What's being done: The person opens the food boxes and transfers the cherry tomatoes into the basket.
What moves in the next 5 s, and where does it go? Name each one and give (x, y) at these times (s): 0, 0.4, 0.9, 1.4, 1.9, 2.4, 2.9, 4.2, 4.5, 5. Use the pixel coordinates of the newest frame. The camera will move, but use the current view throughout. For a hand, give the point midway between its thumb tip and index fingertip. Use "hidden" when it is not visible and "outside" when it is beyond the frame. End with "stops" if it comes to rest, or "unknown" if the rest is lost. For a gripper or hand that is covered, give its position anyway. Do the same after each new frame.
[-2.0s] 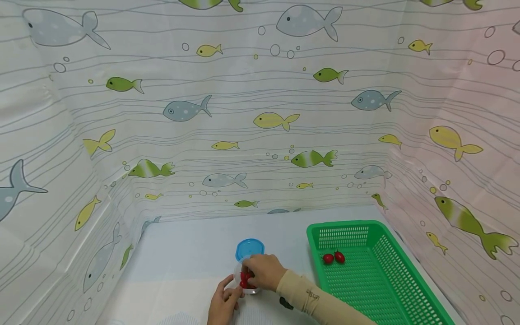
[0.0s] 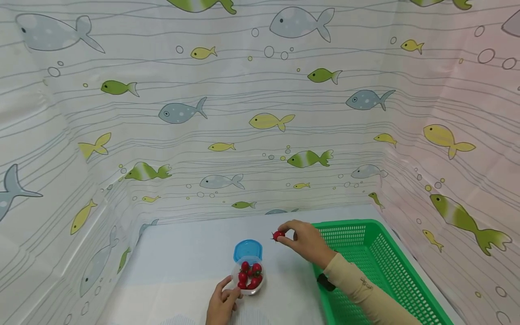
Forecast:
red cherry tomato: (278, 236) (291, 233) (313, 225) (330, 227) (341, 235) (346, 244) (346, 252) hidden hidden (347, 255)
right hand: (273, 238) (287, 236) (310, 227) (328, 229) (340, 236) (343, 247) (343, 256) (305, 236) (292, 238) (276, 243)

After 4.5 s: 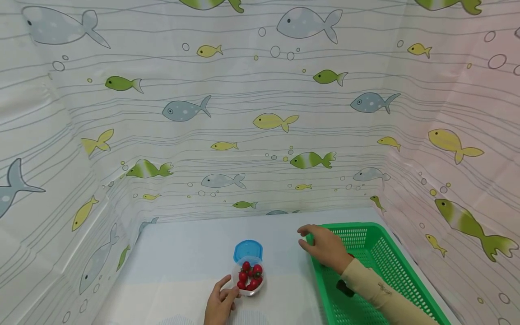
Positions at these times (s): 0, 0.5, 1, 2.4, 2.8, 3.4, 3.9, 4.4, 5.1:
red cherry tomato: (258, 269) (258, 269) (258, 269) (257, 269) (256, 269) (257, 268) (264, 260) (273, 252) (294, 241)
right hand: (294, 240) (278, 244) (264, 250) (249, 275) (249, 276) (248, 274) (256, 263) (265, 255) (287, 244)

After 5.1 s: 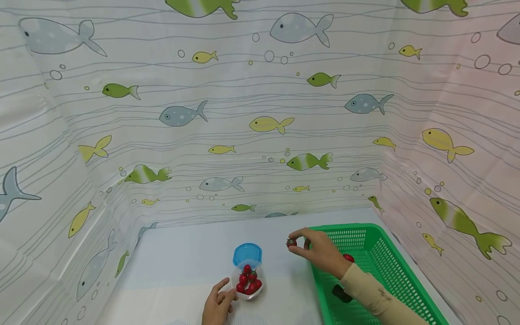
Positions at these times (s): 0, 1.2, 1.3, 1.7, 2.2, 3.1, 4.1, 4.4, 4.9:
red cherry tomato: (292, 243) (341, 238) (344, 238) (352, 240) (355, 247) (355, 253) hidden hidden (355, 257)
right hand: (285, 246) (334, 239) (337, 239) (346, 242) (348, 251) (349, 251) (316, 240) (303, 240) (283, 242)

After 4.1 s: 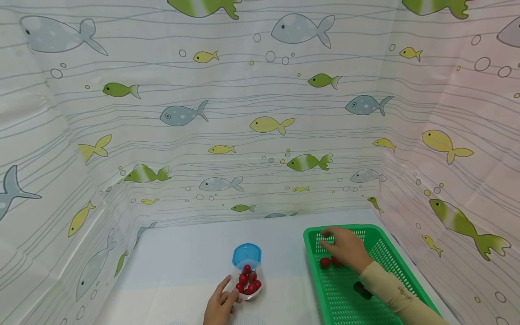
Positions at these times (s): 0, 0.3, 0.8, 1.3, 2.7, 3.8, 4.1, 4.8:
right hand: (316, 241) (303, 240) (283, 242) (268, 244) (243, 270) (241, 272) stops

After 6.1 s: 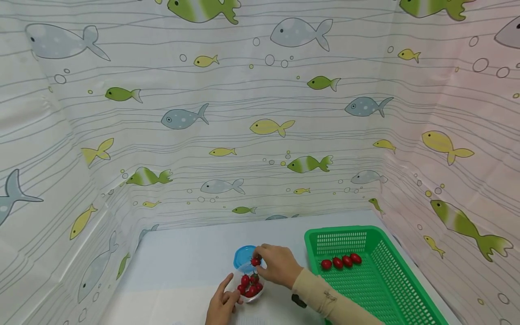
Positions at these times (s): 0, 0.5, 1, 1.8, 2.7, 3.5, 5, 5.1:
red cherry tomato: (256, 261) (264, 255) (276, 247) (301, 238) (335, 238) (360, 243) hidden hidden
right hand: (249, 265) (257, 258) (269, 251) (295, 242) (329, 241) (355, 248) (341, 250) (335, 247)

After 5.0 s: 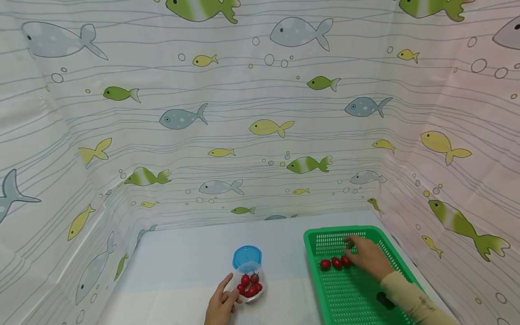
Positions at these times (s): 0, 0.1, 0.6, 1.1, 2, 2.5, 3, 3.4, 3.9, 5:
red cherry tomato: (258, 287) (258, 287) (258, 287) (258, 287) (258, 287) (258, 287) (254, 289) (251, 290) (252, 289) (265, 280)
right hand: (340, 250) (335, 247) (306, 242) (284, 243) (250, 266) (244, 283) (242, 294) (242, 297) (241, 295) (258, 282)

